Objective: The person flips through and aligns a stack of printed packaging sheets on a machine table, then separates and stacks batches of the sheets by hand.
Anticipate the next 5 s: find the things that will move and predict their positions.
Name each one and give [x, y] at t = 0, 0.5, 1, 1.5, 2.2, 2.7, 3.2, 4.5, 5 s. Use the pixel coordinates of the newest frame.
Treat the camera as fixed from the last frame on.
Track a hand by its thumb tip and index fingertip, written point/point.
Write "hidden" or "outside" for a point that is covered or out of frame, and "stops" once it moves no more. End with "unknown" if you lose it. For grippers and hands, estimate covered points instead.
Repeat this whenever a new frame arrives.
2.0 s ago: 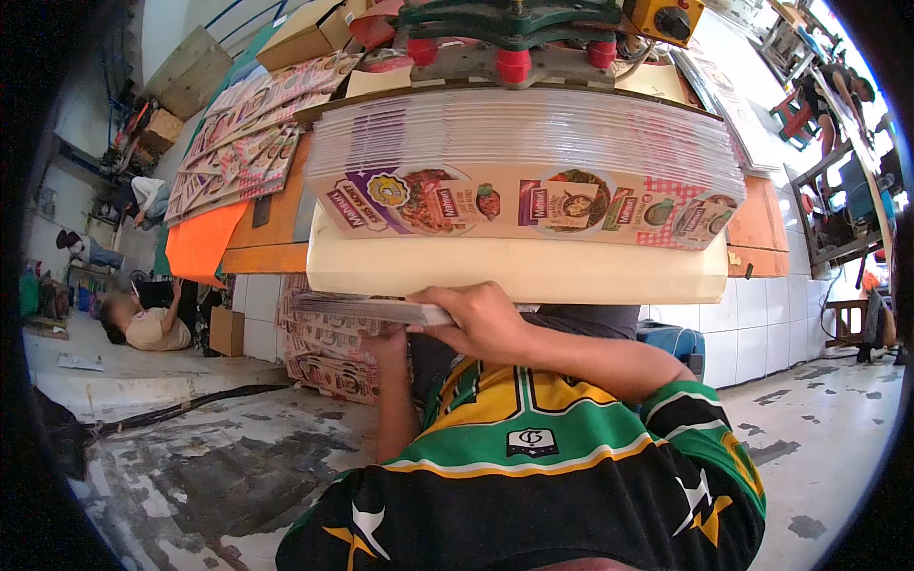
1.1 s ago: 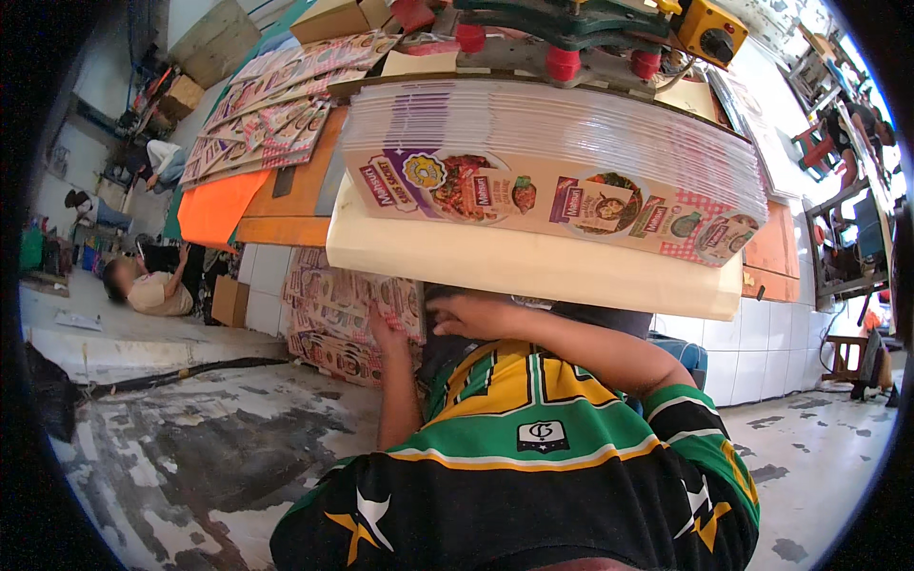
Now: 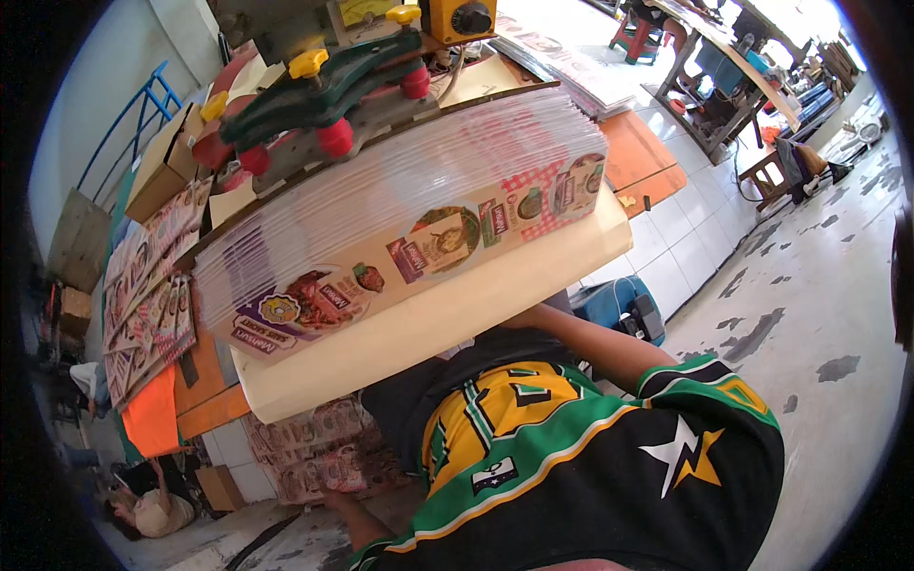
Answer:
batch of printed packaging sheets: [317, 478] [297, 468] [278, 488] [290, 489] [298, 483] hidden hidden hidden hidden
batch of printed packaging sheets: hidden hidden hidden hidden [412, 256] [412, 256] [414, 256] [428, 280] [407, 371]
left hand: [321, 480]/[326, 480] [306, 474]/[310, 474] [293, 491]/[298, 493] [299, 491]/[303, 493] [264, 484]/[264, 492] [201, 436]/[184, 429] [315, 296]/[275, 264] [354, 414]/[330, 403] [436, 391]/[444, 362]
right hand: [479, 317]/[469, 297] [477, 319]/[468, 302] [478, 322]/[468, 304] [474, 321]/[466, 306] [476, 326]/[467, 314] [557, 294]/[533, 277] [549, 197]/[542, 151] [524, 263]/[520, 225] [490, 337]/[477, 319]

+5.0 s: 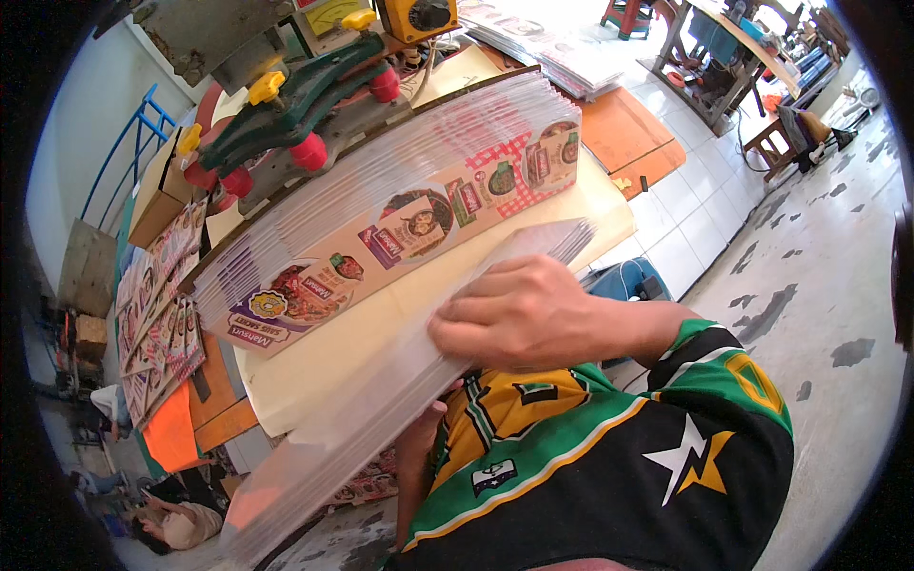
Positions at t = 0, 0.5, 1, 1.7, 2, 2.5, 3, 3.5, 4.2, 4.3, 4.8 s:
batch of printed packaging sheets: [407, 374] [252, 483] [248, 514] [324, 471] [293, 471] [316, 474] [325, 458] hidden hidden hidden hidden
batch of printed packaging sheets: [393, 240] [393, 240] [393, 240] [393, 240] [393, 240] [393, 240] [393, 240] [393, 238] [407, 245] [404, 243] [406, 262]
left hand: [435, 393]/[442, 362] [283, 492]/[274, 436] [242, 532]/[243, 517] [307, 490]/[316, 488] [288, 477]/[296, 477] [291, 482]/[295, 485] [211, 441]/[195, 437] [228, 350]/[212, 339] [248, 356]/[227, 347] [248, 358]/[231, 349] [236, 381]/[218, 368]
right hand: [475, 340]/[459, 324] [332, 451]/[314, 410] [451, 299]/[441, 283] [457, 292]/[449, 284] [460, 292]/[452, 281] [460, 294]/[450, 286] [578, 156]/[578, 136] [580, 132]/[581, 117] [590, 157]/[568, 149] [592, 156]/[571, 149] [572, 197]/[560, 159]

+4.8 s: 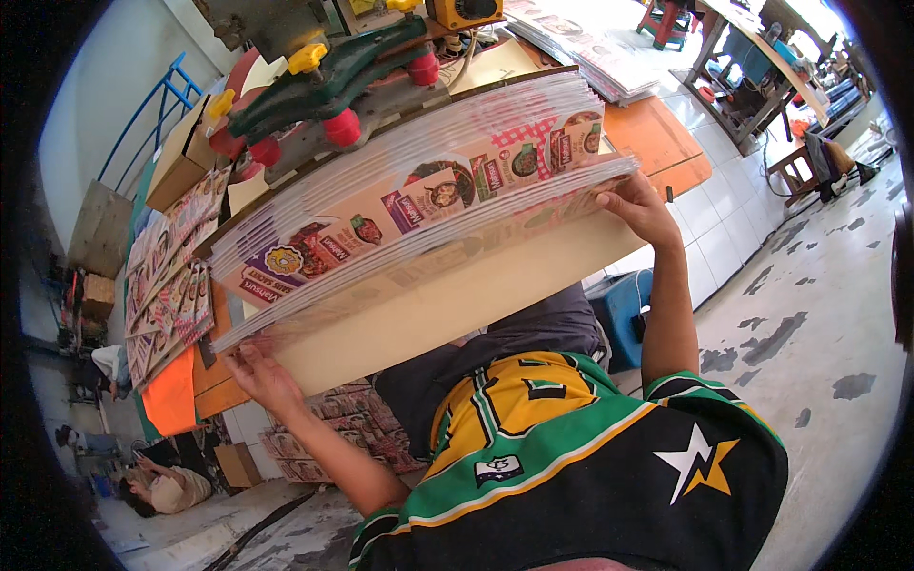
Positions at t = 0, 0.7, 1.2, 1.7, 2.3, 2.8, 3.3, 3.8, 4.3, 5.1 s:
batch of printed packaging sheets: [428, 246] [343, 383] [273, 442] [328, 451] [313, 451] [324, 439] hidden hidden hidden hidden
batch of printed packaging sheets: [410, 210] [410, 210] [410, 210] [410, 210] [410, 210] [410, 210] [410, 208] [412, 207] [421, 216] [416, 251]
left hand: [243, 349]/[227, 335] [207, 518]/[204, 478] [241, 471]/[241, 452] [309, 462]/[313, 454] [285, 431]/[296, 434] [223, 439]/[217, 440] [238, 297]/[223, 286] [240, 315]/[223, 302] [242, 323]/[227, 309] [245, 355]/[240, 342]
right hand: [600, 198]/[591, 160] [471, 292]/[449, 278] [396, 418]/[383, 404] [456, 294]/[441, 286] [456, 298]/[442, 289] [496, 239]/[485, 228] [587, 123]/[591, 108] [601, 129]/[603, 122] [605, 132]/[595, 130] [589, 190]/[581, 176]

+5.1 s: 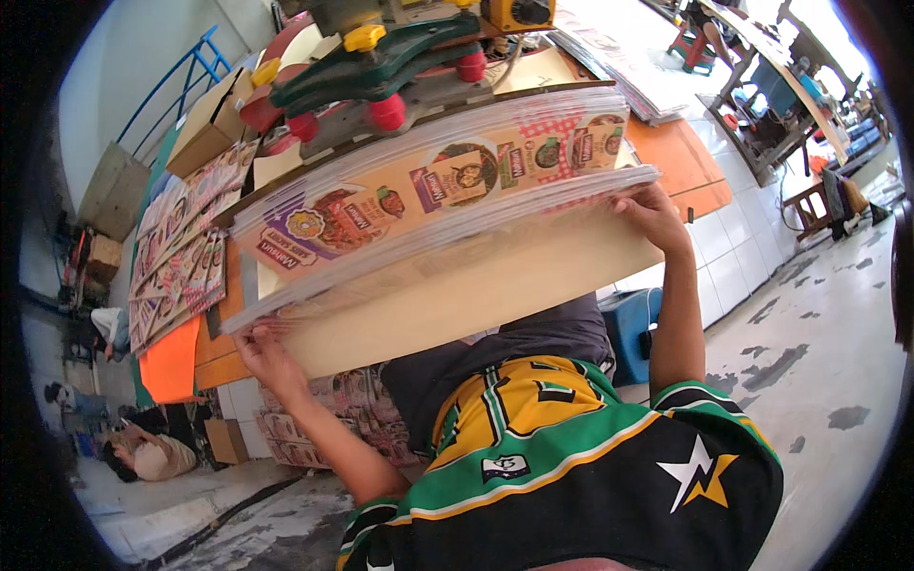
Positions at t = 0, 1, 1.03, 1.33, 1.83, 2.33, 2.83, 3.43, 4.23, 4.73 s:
batch of printed packaging sheets: [443, 243] [343, 401] [343, 404] [353, 398] [318, 428] [321, 430] [316, 428] [310, 431] hidden hidden
left hand: [255, 329]/[251, 316] [313, 419]/[315, 401] [318, 416]/[318, 399] [350, 413]/[351, 395] [302, 442]/[304, 433] [302, 437]/[310, 441] [305, 412]/[303, 418] [286, 422]/[280, 421] [259, 245]/[251, 233] [247, 258]/[252, 253]
right hand: [616, 202]/[609, 188] [382, 405]/[369, 369] [381, 407]/[368, 370] [387, 415]/[368, 384] [446, 384]/[437, 374] [464, 365]/[455, 361] [472, 366]/[464, 359] [495, 367]/[486, 360] [630, 138]/[634, 120] [620, 141]/[619, 125]

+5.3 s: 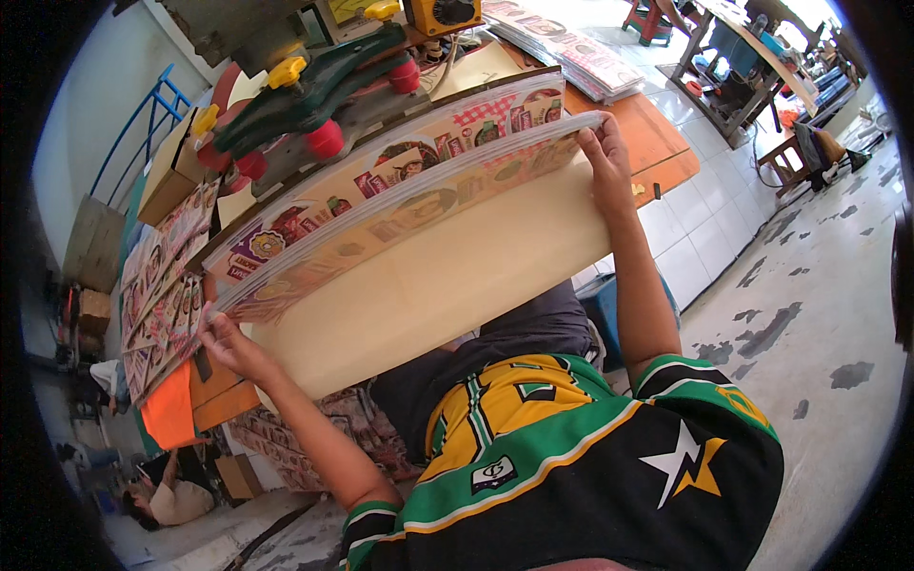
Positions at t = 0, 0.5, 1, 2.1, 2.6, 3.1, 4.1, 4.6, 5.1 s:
batch of printed packaging sheets: [397, 211] [391, 236] [390, 257] [363, 416] [360, 407] [310, 474] [323, 461] hidden hidden
left hand: [213, 318]/[216, 307] [207, 330]/[219, 315] [225, 340]/[231, 332] [357, 436]/[341, 430] [343, 421]/[345, 411] [302, 480]/[307, 473] [287, 482]/[284, 484] [187, 397]/[179, 389] [242, 288]/[236, 274]
right hand: [583, 129]/[577, 115] [587, 146]/[574, 132] [578, 195]/[568, 165] [368, 418]/[366, 410] [388, 393]/[383, 377] [494, 327]/[481, 317] [526, 356]/[506, 354] [591, 167]/[574, 151] [574, 119]/[561, 102]

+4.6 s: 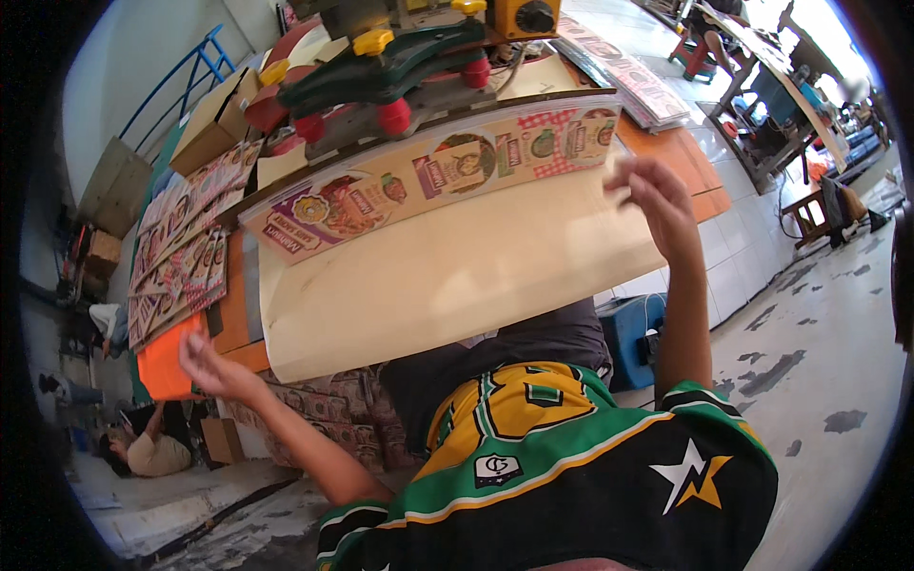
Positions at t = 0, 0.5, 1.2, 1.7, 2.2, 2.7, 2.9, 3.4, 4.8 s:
batch of printed packaging sheets: [431, 174] [431, 175] [441, 209] [448, 221] [441, 222] [429, 315] [390, 369] [279, 396] [312, 448]
left hand: [195, 344]/[187, 335] [275, 245]/[270, 231] [274, 258]/[276, 258] [255, 282]/[257, 267] [253, 277]/[262, 267] [239, 334]/[242, 321] [210, 436]/[215, 385] [248, 419]/[250, 390] [274, 457]/[274, 457]
right hand: [638, 187]/[622, 170] [624, 141]/[613, 123] [628, 150]/[616, 139] [636, 159]/[620, 147] [621, 163]/[609, 156] [630, 236]/[610, 207] [595, 251]/[567, 231] [423, 387]/[402, 359] [518, 250]/[509, 246]

